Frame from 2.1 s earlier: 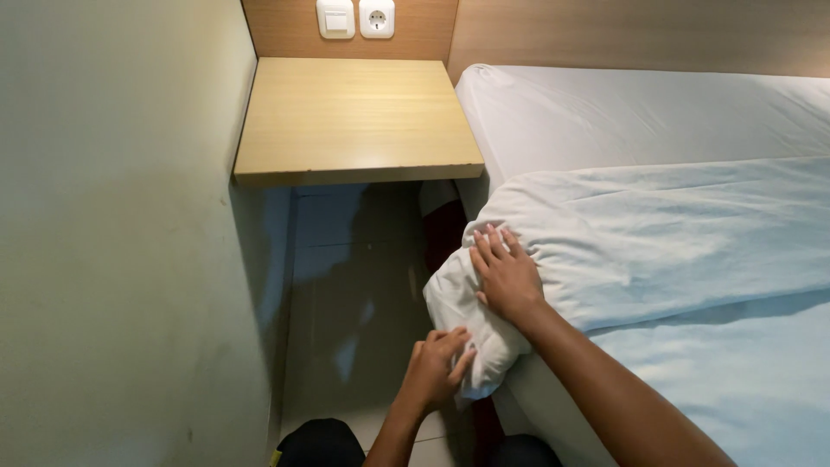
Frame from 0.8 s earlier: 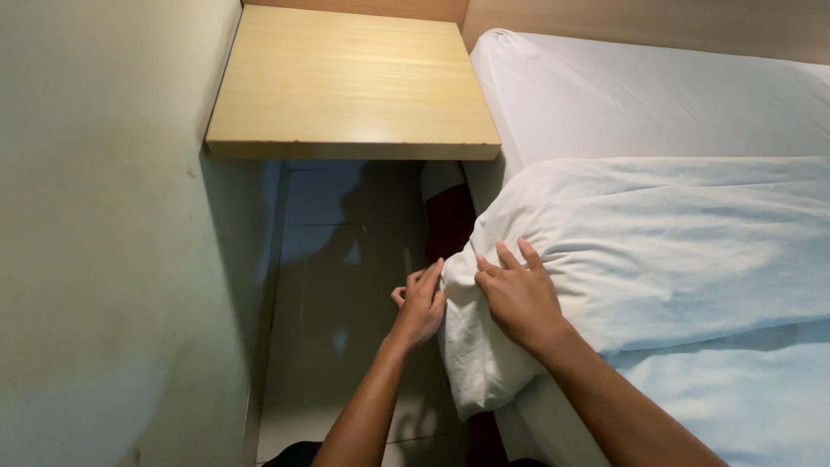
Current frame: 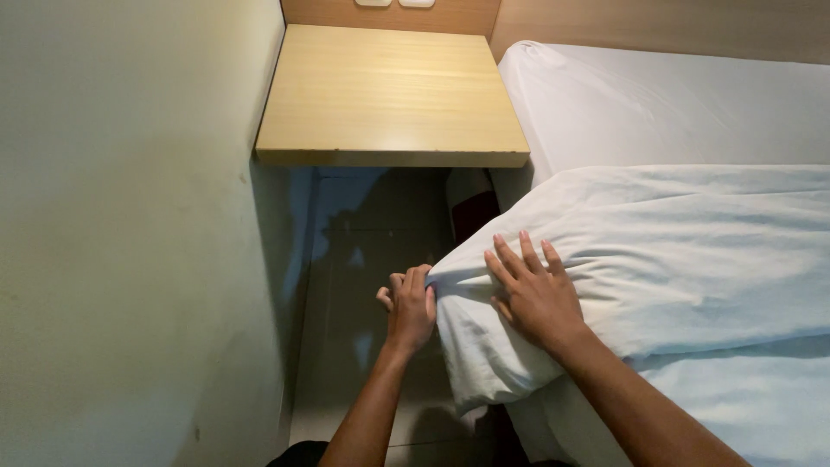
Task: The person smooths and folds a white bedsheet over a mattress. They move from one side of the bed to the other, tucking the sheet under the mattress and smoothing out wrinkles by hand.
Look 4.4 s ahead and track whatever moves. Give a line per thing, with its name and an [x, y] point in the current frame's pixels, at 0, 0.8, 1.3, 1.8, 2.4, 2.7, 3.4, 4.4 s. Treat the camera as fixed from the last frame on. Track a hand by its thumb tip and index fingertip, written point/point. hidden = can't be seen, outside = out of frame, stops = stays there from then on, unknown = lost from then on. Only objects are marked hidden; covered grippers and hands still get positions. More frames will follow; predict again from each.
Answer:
white top bedsheet: [687, 318] [760, 301] [777, 299] [810, 311] outside outside outside [801, 328]
left hand: [433, 291]/[432, 271] [564, 260]/[565, 227] [532, 280]/[523, 247] [577, 282]/[573, 247] [593, 345]/[593, 279] [583, 351]/[601, 287] [540, 337]/[568, 294] [484, 309]/[488, 274]
right hand: [497, 299]/[486, 247] [561, 254]/[569, 215] [571, 248]/[576, 208] [574, 243]/[588, 207] [591, 286]/[586, 256] [600, 352]/[602, 283] [587, 333]/[602, 267] [551, 310]/[540, 273]

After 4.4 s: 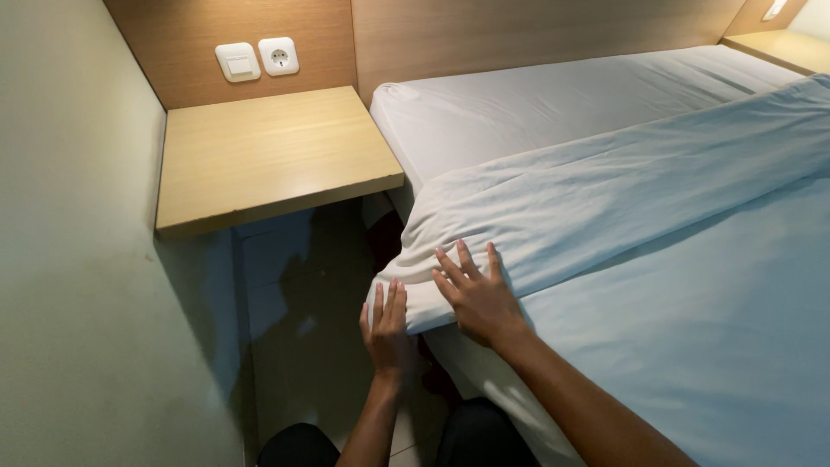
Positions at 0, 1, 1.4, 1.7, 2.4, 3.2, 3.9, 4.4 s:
white top bedsheet: [629, 253] [640, 241] [645, 234] [644, 236] [646, 237] [646, 236] [642, 230] [642, 222]
left hand: [407, 317]/[399, 285] [479, 269]/[471, 240] [476, 243]/[461, 214] [476, 239]/[457, 209] [474, 244]/[456, 214] [463, 220]/[446, 195] [456, 191]/[442, 182] [445, 194]/[441, 174]
right hand: [455, 298]/[437, 270] [476, 259]/[469, 227] [483, 250]/[481, 221] [482, 251]/[489, 221] [482, 254]/[484, 231] [480, 255]/[480, 232] [478, 248]/[480, 222] [465, 251]/[474, 215]

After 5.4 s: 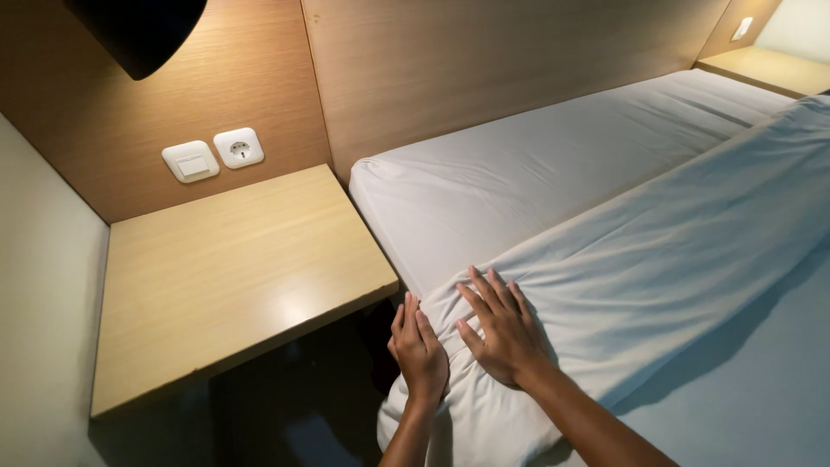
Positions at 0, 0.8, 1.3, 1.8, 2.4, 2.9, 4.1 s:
white top bedsheet: [668, 331] [647, 315] [649, 322] [679, 324] [711, 320] [732, 317] [740, 326]
left hand: [422, 315]/[416, 297] [431, 322]/[423, 301] [419, 312]/[411, 297] [505, 313]/[501, 289] [493, 308]/[485, 274] [501, 317]/[487, 284] [499, 302]/[492, 275]
right hand: [458, 324]/[463, 282] [447, 317]/[439, 293] [424, 310]/[430, 305] [527, 287]/[522, 259] [498, 355]/[501, 301] [506, 348]/[508, 296] [557, 341]/[559, 292]

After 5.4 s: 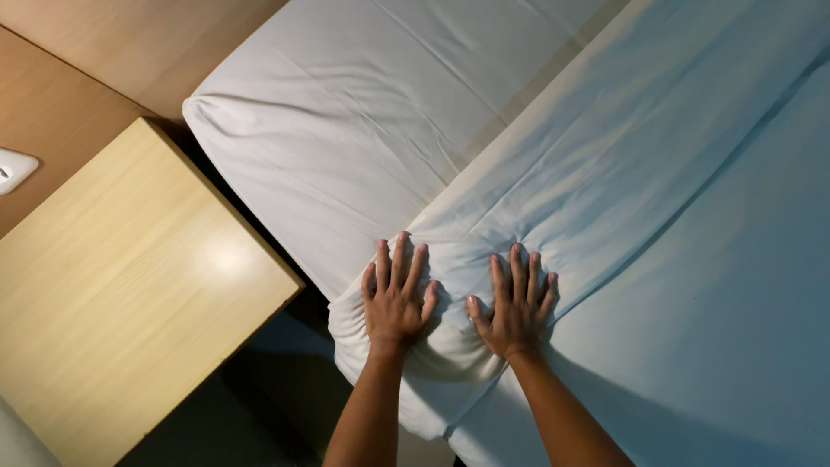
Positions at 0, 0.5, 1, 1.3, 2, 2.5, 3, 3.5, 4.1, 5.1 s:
white top bedsheet: [635, 246] [703, 212] [718, 205] [710, 206] [688, 198] [687, 191] [689, 186] [709, 162] [687, 156] [662, 180]
left hand: [434, 284]/[421, 243] [442, 279]/[428, 238] [441, 280]/[427, 241] [476, 239]/[476, 191] [502, 172]/[503, 134] [500, 174]/[502, 138] [502, 173]/[502, 136] [510, 162]/[510, 122] [495, 142]/[487, 133] [457, 223]/[446, 186]
right hand: [471, 299]/[496, 256] [482, 288]/[510, 244] [494, 285]/[521, 239] [523, 269]/[547, 231] [591, 176]/[630, 150] [551, 190]/[592, 166] [556, 185]/[594, 163] [560, 193]/[600, 161] [532, 134]/[530, 103] [536, 190]/[544, 157]

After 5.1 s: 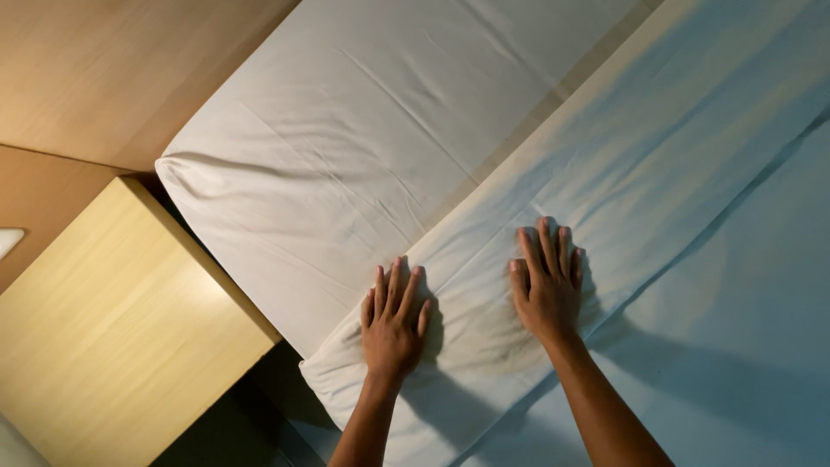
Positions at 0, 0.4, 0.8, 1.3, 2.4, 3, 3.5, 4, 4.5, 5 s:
white top bedsheet: [635, 272] [598, 309] [561, 376] [529, 422] [544, 451] outside outside [533, 426] [548, 393] [550, 384]
left hand: [428, 303]/[416, 267] [406, 378]/[395, 341] [372, 425]/[337, 399] [390, 458]/[351, 417] outside outside outside/[404, 461] [374, 427]/[343, 397] [425, 411]/[417, 374] [389, 380]/[363, 348]
right hand: [510, 265]/[519, 229] [439, 320]/[440, 284] [394, 442]/[382, 404] [388, 461]/[376, 415] outside outside outside [435, 428]/[439, 384] [440, 412]/[442, 372] [437, 408]/[437, 362]

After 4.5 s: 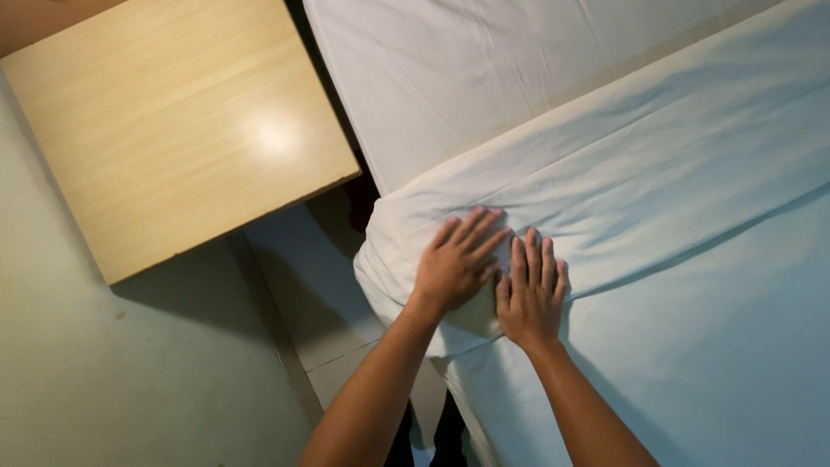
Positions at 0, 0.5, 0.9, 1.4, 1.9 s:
white top bedsheet: [635, 266] [648, 254] [655, 238] [675, 226] [686, 224]
left hand: [497, 265]/[506, 226] [479, 222]/[469, 182] stops
right hand: [503, 276]/[521, 239] [510, 264]/[526, 224] [562, 177]/[583, 143] [502, 213]/[496, 174] [499, 203]/[503, 158]

